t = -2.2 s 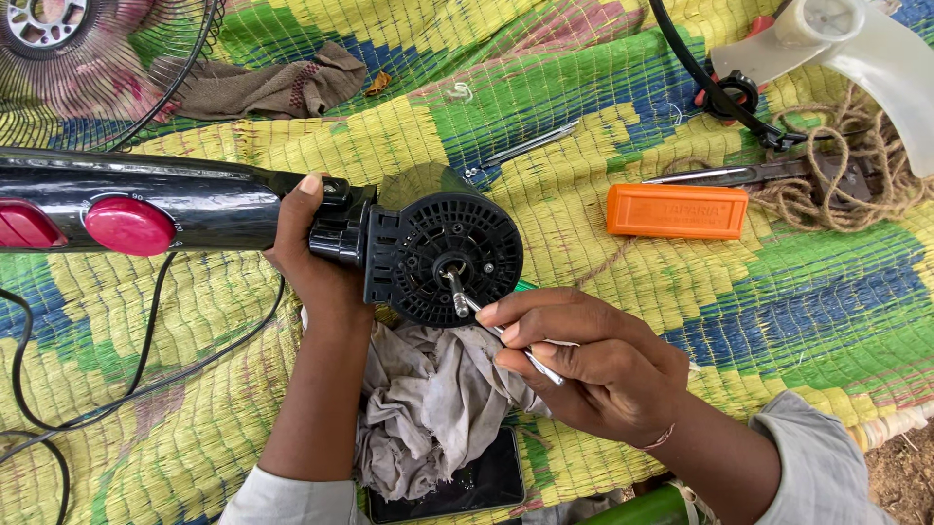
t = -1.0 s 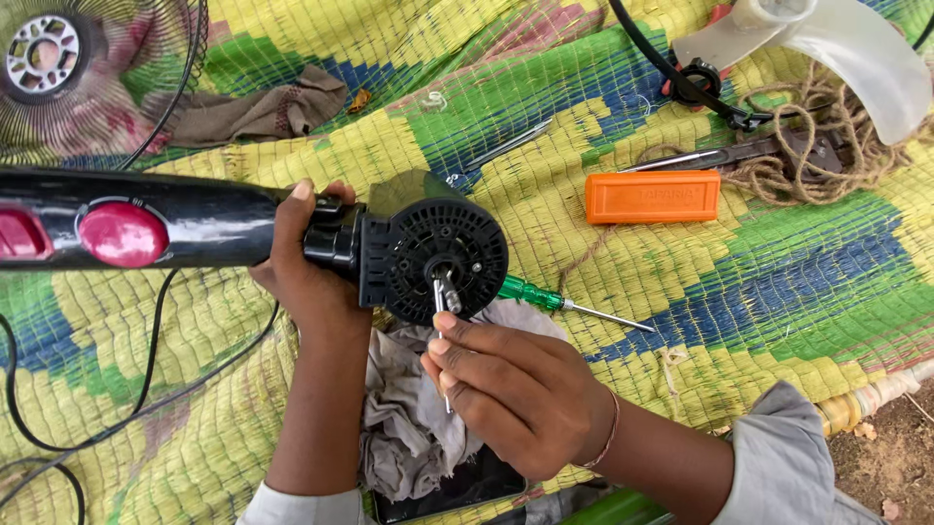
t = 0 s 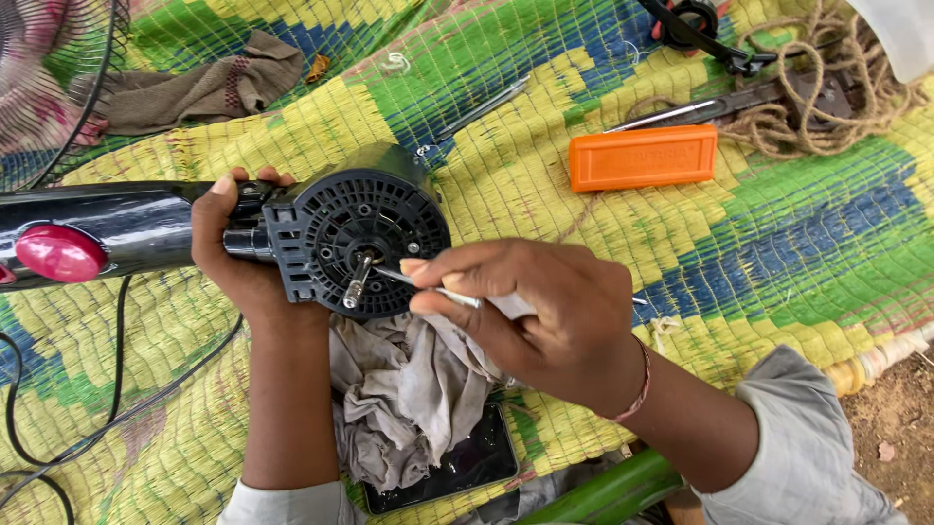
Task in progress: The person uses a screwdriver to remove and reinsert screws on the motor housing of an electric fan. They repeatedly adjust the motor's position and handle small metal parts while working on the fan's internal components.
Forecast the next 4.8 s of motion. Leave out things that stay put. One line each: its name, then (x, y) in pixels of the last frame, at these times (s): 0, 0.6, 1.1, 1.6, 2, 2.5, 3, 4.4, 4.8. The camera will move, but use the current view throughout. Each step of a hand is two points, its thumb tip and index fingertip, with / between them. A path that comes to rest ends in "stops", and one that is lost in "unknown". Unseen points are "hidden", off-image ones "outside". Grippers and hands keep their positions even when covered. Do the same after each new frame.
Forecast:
thin metal screwdriver shaft: (426, 286) (387, 320) (412, 301) (411, 284) (397, 281) (385, 297) (363, 300) (367, 307) (371, 296)
right hand: (424, 304)/(460, 294) (382, 344)/(428, 355) (416, 329)/(472, 324) (395, 303)/(428, 286) (385, 286)/(418, 273) (371, 306)/(423, 314) (352, 326)/(401, 350) (378, 346)/(383, 333) (374, 325)/(391, 323)

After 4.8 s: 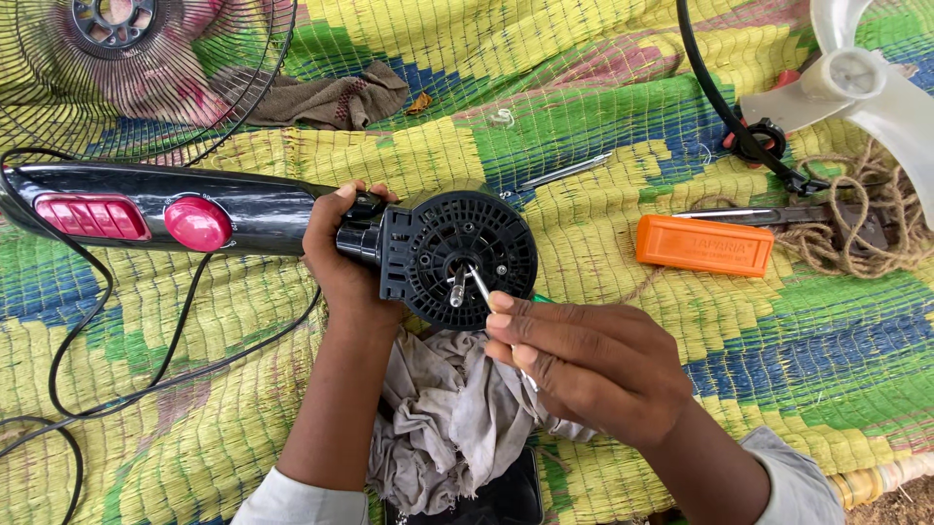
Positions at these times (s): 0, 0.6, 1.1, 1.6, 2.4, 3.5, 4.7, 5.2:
black and pink fan body with motor: (273, 217) (278, 219) (269, 219) (270, 214) (266, 215) (265, 215) (274, 229) (272, 245)
thin metal screwdriver shaft: (502, 327) (517, 296) (507, 317) (489, 304) (504, 366) (500, 285) (501, 356) (520, 363)
left hand: (340, 194)/(360, 187) (344, 199)/(367, 196) (334, 191)/(353, 188) (334, 190)/(352, 182) (332, 186)/(350, 182) (332, 188)/(347, 184) (343, 196)/(355, 190) (363, 298)/(308, 266)
right hand: (494, 353)/(523, 354) (510, 302)/(530, 286) (531, 316)/(528, 320) (528, 308)/(508, 303) (514, 373)/(508, 372) (524, 285)/(505, 296) (521, 362)/(510, 372) (503, 361)/(514, 371)

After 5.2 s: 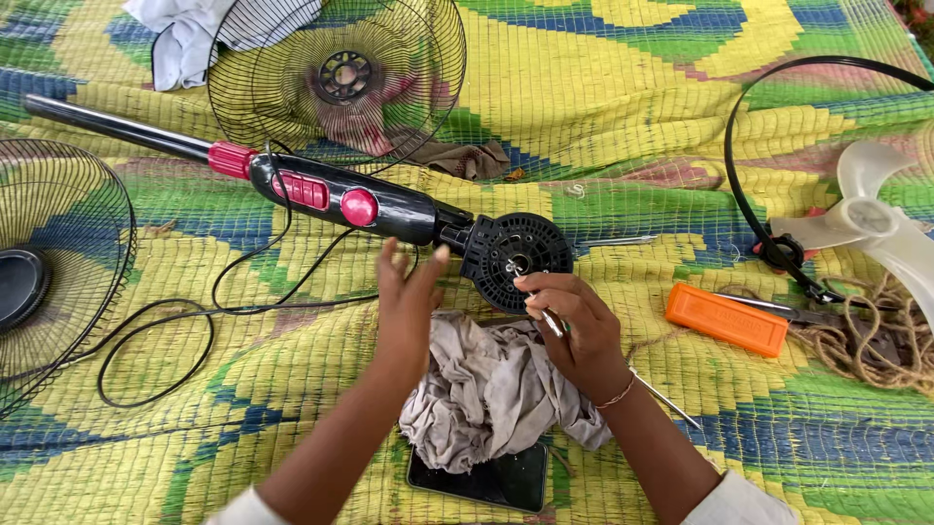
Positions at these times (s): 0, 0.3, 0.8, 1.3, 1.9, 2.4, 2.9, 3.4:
black and pink fan body with motor: (400, 216) (400, 216) (385, 215) (385, 219) (382, 203) (386, 197) (389, 184) (391, 201)
thin metal screwdriver shaft: (540, 300) (528, 308) (529, 303) (521, 320) (580, 212) (546, 181) (531, 185) (553, 159)
left hand: (444, 257)/(409, 242) (491, 322)/(449, 253) (470, 299)/(459, 262) (465, 276)/(437, 242) (466, 234)/(470, 193) (482, 204)/(488, 187) (459, 199)/(489, 179) (491, 223)/(493, 182)
right hand: (528, 304)/(535, 297) (517, 309)/(521, 298) (518, 305)/(519, 293) (513, 315)/(511, 307) (563, 218)/(552, 224) (530, 191)/(522, 209) (514, 186)/(499, 200) (538, 167)/(516, 188)

